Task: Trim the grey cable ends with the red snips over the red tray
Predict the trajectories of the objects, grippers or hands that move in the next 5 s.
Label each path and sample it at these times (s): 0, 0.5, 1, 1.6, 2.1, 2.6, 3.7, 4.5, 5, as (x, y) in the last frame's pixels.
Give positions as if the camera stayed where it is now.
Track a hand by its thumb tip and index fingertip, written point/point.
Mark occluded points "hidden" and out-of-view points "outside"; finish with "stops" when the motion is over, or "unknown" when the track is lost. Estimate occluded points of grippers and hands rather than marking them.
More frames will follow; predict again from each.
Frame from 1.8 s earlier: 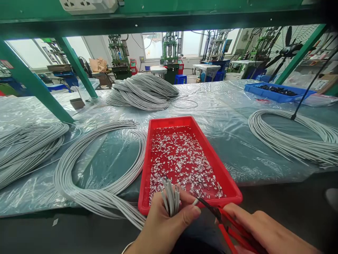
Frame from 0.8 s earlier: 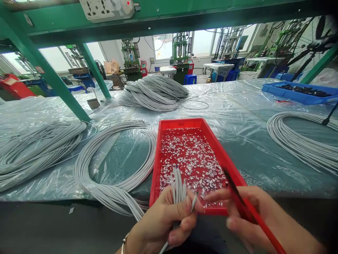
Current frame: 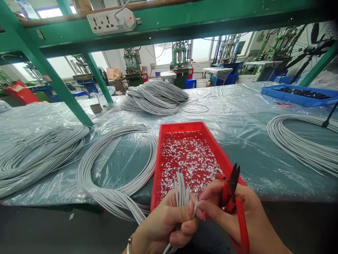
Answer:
red-handled snips: (233, 201) (236, 190) (231, 194) (227, 190) (241, 201) (239, 200) (248, 191) hidden hidden
bundle of grey cables: (182, 195) (185, 194) (187, 196) (188, 197) (191, 202) (192, 200) (183, 194) (188, 195) (188, 195)
left hand: (198, 206)/(200, 219) (209, 205)/(204, 216) (213, 205)/(199, 206) (213, 205)/(199, 206) (202, 198)/(206, 213) (220, 209)/(208, 210) (207, 196)/(202, 197) (206, 194)/(204, 202) (205, 195)/(205, 203)
right hand: (193, 202)/(198, 201) (207, 201)/(208, 200) (203, 199)/(201, 200) (207, 188)/(218, 217) (207, 203)/(212, 207) (209, 207)/(217, 206) (233, 208)/(227, 186) unknown

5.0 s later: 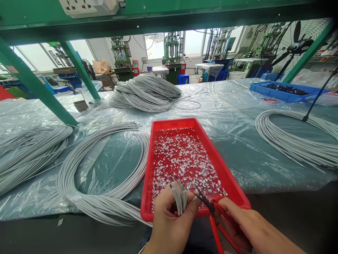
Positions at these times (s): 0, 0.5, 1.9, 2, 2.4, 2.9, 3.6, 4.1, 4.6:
red-handled snips: hidden (225, 198) (236, 201) (236, 201) (237, 200) (232, 203) (242, 192) (236, 202) (247, 213)
bundle of grey cables: (180, 199) (163, 204) (184, 203) (183, 202) (183, 202) (178, 196) (177, 195) (180, 202) (179, 202)
left hand: (197, 197)/(197, 206) (195, 203)/(183, 204) (205, 204)/(201, 211) (206, 206)/(203, 210) (208, 206)/(203, 210) (197, 204)/(201, 215) (203, 206)/(200, 203) (199, 218)/(202, 230) (199, 215)/(202, 225)

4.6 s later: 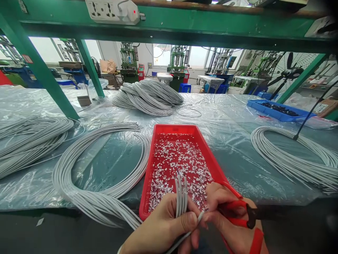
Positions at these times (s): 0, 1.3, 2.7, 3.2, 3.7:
red-handled snips: (244, 215) (241, 210) hidden (231, 190) (218, 191)
bundle of grey cables: (181, 202) (178, 204) (176, 191) (182, 222) (186, 214)
left hand: (200, 215)/(201, 226) (197, 202)/(193, 204) (198, 189)/(189, 190) (209, 238)/(207, 245) (205, 217)/(203, 219)
right hand: (199, 208)/(208, 217) (200, 197)/(205, 206) unknown

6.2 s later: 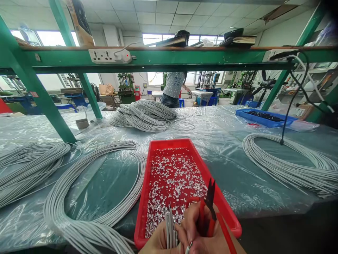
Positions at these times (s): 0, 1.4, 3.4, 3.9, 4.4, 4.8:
red-handled snips: (210, 213) (216, 229) hidden hidden (216, 239) (204, 218)
bundle of grey cables: (171, 231) (166, 229) (163, 223) (168, 225) (158, 225) (166, 225)
left hand: (185, 244)/outside (184, 217)/(184, 212) (187, 221)/(181, 224) (194, 236)/(180, 233) (172, 235)/(177, 250) (187, 235)/(187, 249)
right hand: outside/(193, 237) (188, 211)/(193, 220) unknown

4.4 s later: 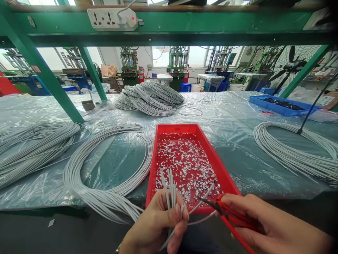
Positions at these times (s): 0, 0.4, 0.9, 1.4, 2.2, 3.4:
red-handled snips: (226, 214) (217, 195) (226, 200) (216, 199) hidden (219, 164)
bundle of grey cables: (171, 198) (178, 198) (181, 199) (180, 210) (181, 207) (178, 200)
left hand: (186, 207)/(190, 219) (199, 208)/(196, 219) (201, 208)/(200, 219) (214, 231)/(216, 231) (212, 217)/(201, 218) (201, 204)/(200, 210)
right hand: (223, 221)/(212, 207) (194, 209)/(200, 206) (201, 209)/(201, 213) (205, 201)/(217, 228) unknown

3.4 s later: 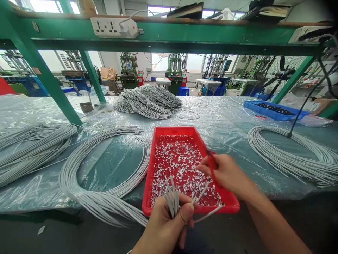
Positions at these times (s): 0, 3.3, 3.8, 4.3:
red-handled snips: (212, 167) hidden hidden (248, 223)
bundle of grey cables: (173, 201) (171, 206) stops
left hand: (194, 204)/(194, 211) (200, 209)/(187, 213) (201, 212)/(190, 215) (193, 213)/(198, 225)

